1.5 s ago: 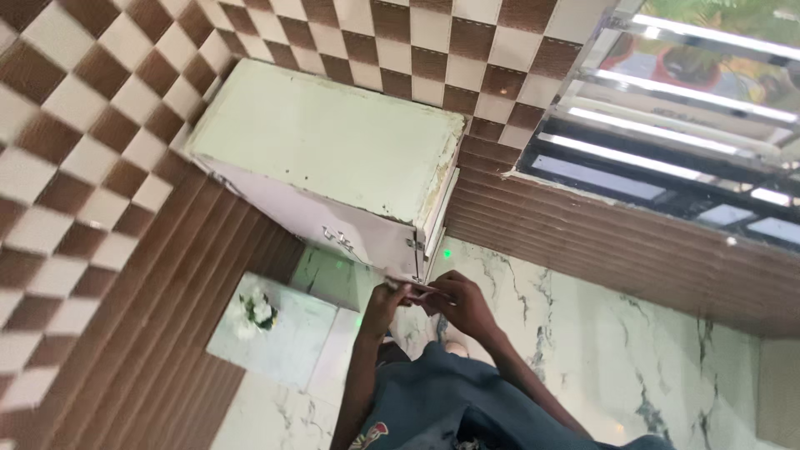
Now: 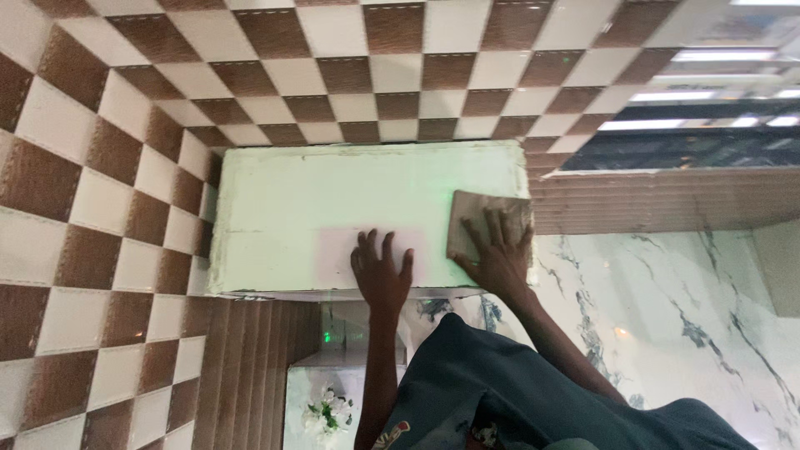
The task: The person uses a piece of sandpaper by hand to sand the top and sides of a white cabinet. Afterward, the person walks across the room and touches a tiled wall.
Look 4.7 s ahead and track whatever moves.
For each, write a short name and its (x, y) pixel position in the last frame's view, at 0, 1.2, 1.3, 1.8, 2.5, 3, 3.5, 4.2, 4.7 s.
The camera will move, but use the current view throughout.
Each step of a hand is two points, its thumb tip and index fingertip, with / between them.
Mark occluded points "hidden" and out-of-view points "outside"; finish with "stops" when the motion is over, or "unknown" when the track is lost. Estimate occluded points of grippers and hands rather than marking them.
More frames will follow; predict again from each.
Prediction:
brown piece of sandpaper: (486, 225) (474, 161) (469, 166) (466, 239) (471, 255) (463, 259) (434, 263) (423, 198) (411, 163)
left hand: (409, 249)/(389, 233) (399, 252)/(384, 236) (400, 251)/(385, 234) (401, 252)/(386, 237) (409, 274)/(390, 253) (402, 271)/(383, 255) (376, 273)/(362, 259) (356, 253)/(349, 252) (349, 243)/(326, 247)
right hand: (452, 257)/(464, 219) (442, 189)/(452, 154) (439, 198)/(448, 162) (450, 262)/(447, 233) (451, 279)/(449, 251) (439, 283)/(439, 254) (412, 288)/(412, 257) (400, 224)/(398, 190) (393, 187)/(390, 154)

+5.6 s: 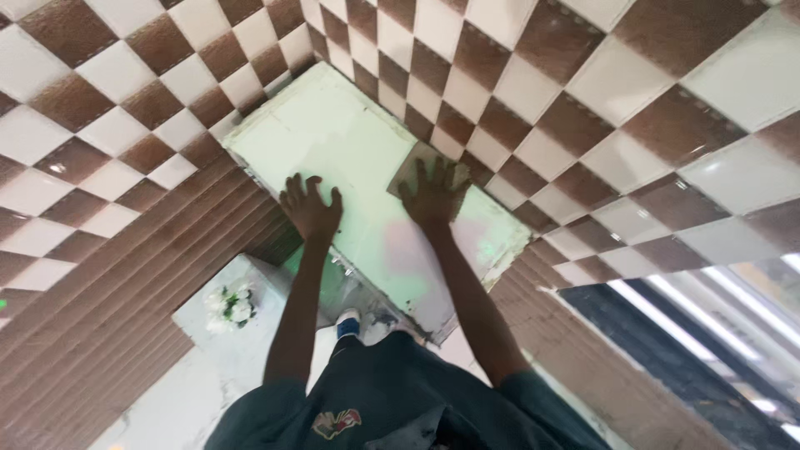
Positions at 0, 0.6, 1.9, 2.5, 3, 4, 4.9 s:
brown piece of sandpaper: (429, 179) (429, 182) (393, 235) (361, 163) (368, 121) (337, 189) (341, 216)
left hand: (333, 190)/(316, 179) (331, 188)/(316, 177) (293, 149)/(289, 147) (286, 145)/(283, 145) (287, 146)/(284, 145) (292, 156)/(289, 149) (288, 170)/(290, 155)
right hand: (401, 184)/(420, 159) (400, 186)/(418, 163) (362, 236)/(388, 214) (335, 167)/(353, 142) (339, 115)/(367, 94) (307, 196)/(322, 168) (308, 224)/(326, 195)

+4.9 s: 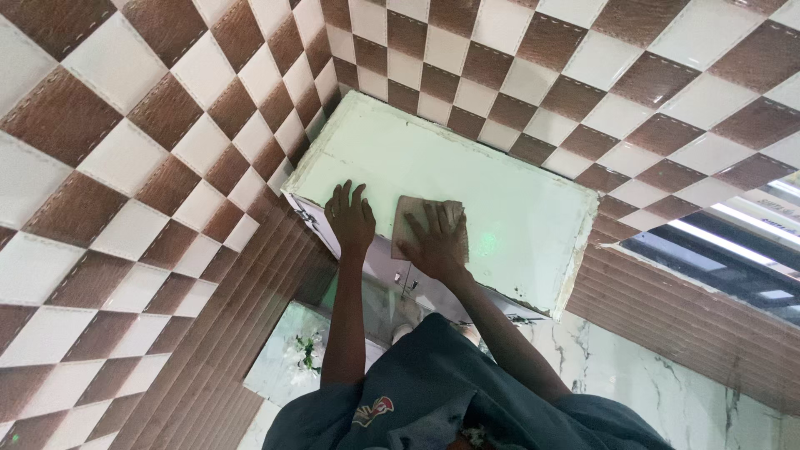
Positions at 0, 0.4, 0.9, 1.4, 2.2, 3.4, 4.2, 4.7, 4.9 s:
brown piece of sandpaper: (430, 229) (429, 228) (410, 204) (386, 130) (379, 123) (403, 204) (380, 199) (303, 154) (300, 153)
left hand: (365, 200)/(362, 186) (365, 198)/(361, 186) (359, 203)/(360, 192) (358, 207)/(356, 201) (359, 203)/(356, 200) (359, 205)/(356, 201) (311, 196)/(287, 199) (301, 199)/(287, 198) (302, 201)/(286, 201)
right hand: (401, 245)/(410, 213) (400, 244)/(409, 212) (381, 220)/(387, 190) (360, 145)/(366, 117) (352, 132)/(362, 104) (377, 220)/(379, 194) (360, 229)/(353, 193) (287, 184)/(276, 170) (280, 181)/(278, 172)

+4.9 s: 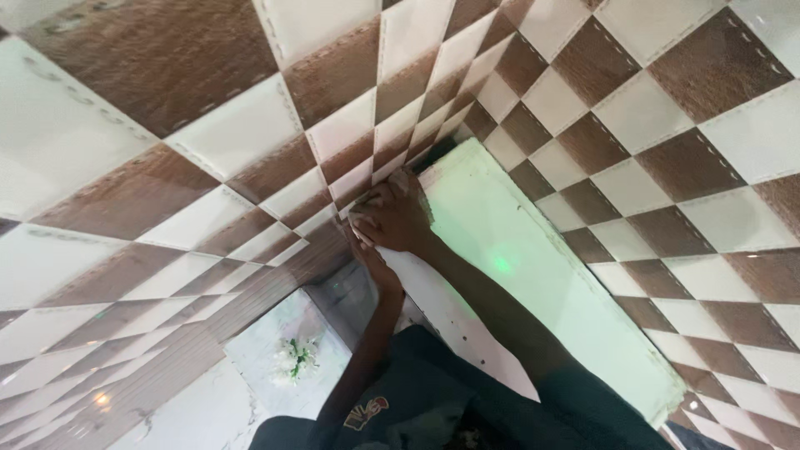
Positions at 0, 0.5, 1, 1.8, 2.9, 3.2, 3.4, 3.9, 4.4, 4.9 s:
brown piece of sandpaper: (391, 200) (394, 205) (396, 220) (494, 369) (499, 336) (483, 266) (463, 217) (449, 165) (464, 198) (507, 286)
left hand: (368, 243)/(349, 227) (365, 237)/(348, 220) (364, 239)/(352, 220) (413, 265)/(370, 244) (406, 239)/(366, 226) (412, 236)/(367, 223) stops
right hand: (356, 224)/(359, 211) (358, 225)/(362, 217) (378, 255)/(379, 225) (476, 402)/(490, 390) (462, 345)/(487, 318) (448, 278)/(470, 248) (429, 230)/(444, 198) (422, 176)/(426, 155) (444, 211)/(456, 187) (481, 292)/(505, 268)

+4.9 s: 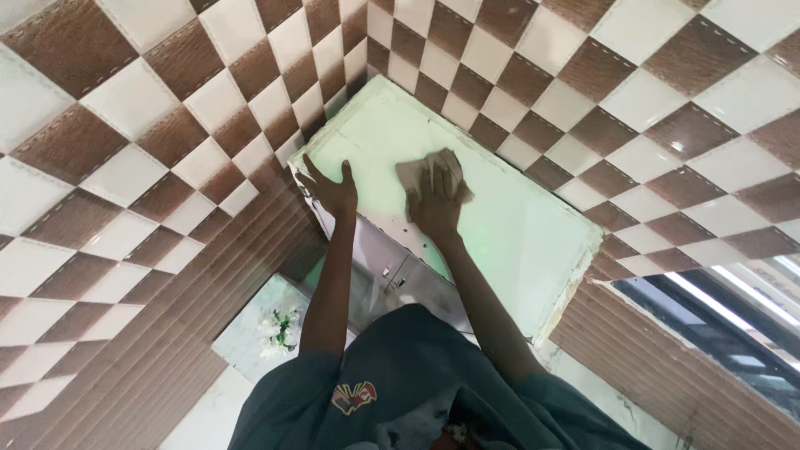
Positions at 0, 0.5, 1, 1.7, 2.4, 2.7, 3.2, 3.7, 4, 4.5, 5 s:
brown piece of sandpaper: (432, 181) (459, 224) (478, 195) (445, 134) (374, 93) (407, 121) (527, 243) (553, 263) (579, 255) (592, 237) (578, 268)
left hand: (349, 162)/(302, 156) (349, 162)/(304, 155) (349, 159)/(307, 151) (348, 158)/(307, 147) (348, 159)/(307, 149) (349, 163)/(308, 152) (345, 162)/(310, 151) (417, 229)/(395, 204) (478, 258)/(459, 222) (534, 268)/(530, 232) (530, 268)/(527, 234)
right hand: (412, 191)/(427, 167) (431, 233)/(454, 209) (451, 202)/(475, 180) (390, 125)/(422, 107) (339, 112)/(350, 89) (378, 140)/(387, 117) (486, 251)/(507, 230) (510, 264)/(540, 249) (532, 245)/(568, 235) (553, 230)/(578, 217) (562, 281)/(578, 263)

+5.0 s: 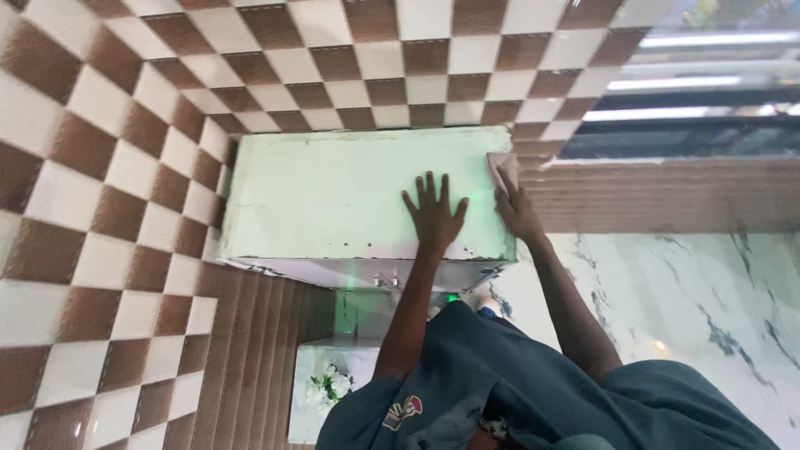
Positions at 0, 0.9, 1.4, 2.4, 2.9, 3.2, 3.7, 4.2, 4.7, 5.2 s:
brown piece of sandpaper: (504, 172) (526, 223) (516, 216) (502, 143) (502, 161) (503, 180) (504, 212) (504, 239) (505, 244) (512, 215)
left hand: (465, 202)/(443, 176) (465, 204)/(446, 180) (467, 200)/(443, 175) (482, 173)/(449, 147) (482, 168)/(446, 145) (481, 172)/(444, 148) (481, 175)/(444, 152) (480, 175)/(443, 152) (479, 177)/(442, 157) (537, 206)/(502, 172)
right hand: (498, 193)/(502, 168) (527, 240)/(527, 212) (525, 228)/(505, 221) (518, 143)/(507, 133) (506, 159)/(496, 160) (495, 164)/(489, 157) (503, 190)/(482, 201) (504, 210)/(482, 221) (510, 219)/(491, 228) (515, 207)/(508, 205)

